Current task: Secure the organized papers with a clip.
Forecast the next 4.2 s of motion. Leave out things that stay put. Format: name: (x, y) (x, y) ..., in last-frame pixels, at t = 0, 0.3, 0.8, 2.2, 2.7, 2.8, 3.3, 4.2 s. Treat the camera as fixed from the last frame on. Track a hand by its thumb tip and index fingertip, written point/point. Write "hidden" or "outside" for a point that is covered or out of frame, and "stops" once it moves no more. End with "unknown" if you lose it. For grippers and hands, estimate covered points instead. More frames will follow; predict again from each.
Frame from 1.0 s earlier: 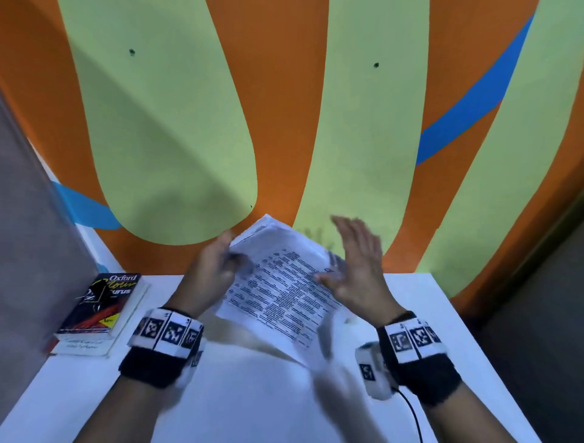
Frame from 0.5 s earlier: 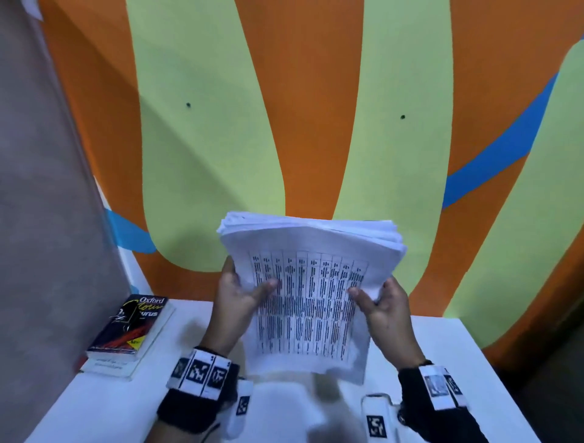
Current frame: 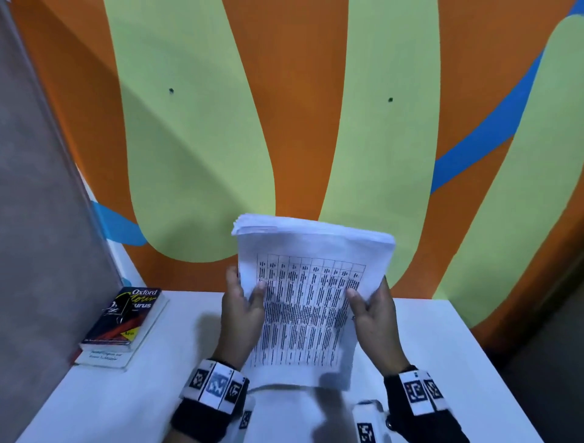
stack of printed papers: (306, 303) (308, 294) (305, 298) outside outside (17, 330) (171, 286) (316, 294)
black binder clip: (120, 305) (120, 305) (120, 305) hidden (95, 312) (118, 305) (256, 272) (352, 280)
left hand: (260, 284)/(253, 268) (267, 280)/(256, 268) (270, 306)/(267, 296) outside outside outside (140, 303)/(133, 317) (290, 276)/(290, 281)
right hand: (347, 289)/(355, 270) (348, 286)/(357, 277) (347, 302)/(348, 294) (115, 321)/(101, 319) (102, 326)/(114, 318) (112, 316)/(121, 310) (258, 270)/(259, 271) (358, 291)/(355, 285)

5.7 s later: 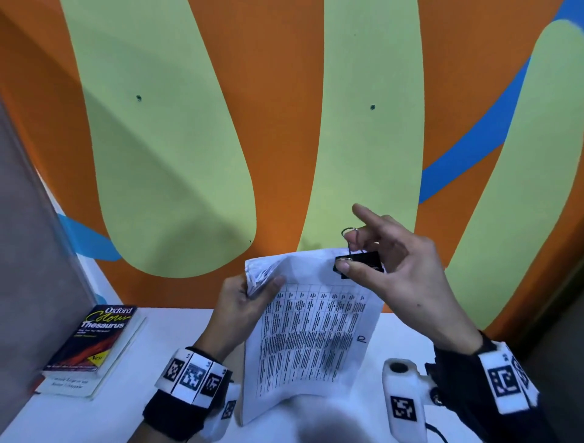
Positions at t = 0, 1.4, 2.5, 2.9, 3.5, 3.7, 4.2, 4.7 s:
stack of printed papers: (308, 333) (301, 342) (306, 336) (304, 338) (306, 348) (299, 342) (285, 314) (281, 356)
black binder clip: (359, 263) (310, 267) (302, 264) (300, 265) (305, 271) (294, 265) (265, 243) (269, 256)
left hand: (283, 280)/(282, 288) (290, 284)/(293, 302) (280, 268)/(281, 272) (273, 266)/(277, 269) (281, 274)/(285, 277) (266, 269)/(259, 290) (245, 260)/(238, 251) (253, 358)/(244, 358)
right hand: (340, 266)/(351, 206) (314, 257)/(317, 233) (305, 276)/(314, 267) (300, 250)/(298, 226) (297, 308)/(321, 284) (328, 302)/(332, 274) (346, 269)/(355, 273) (329, 377)/(329, 368)

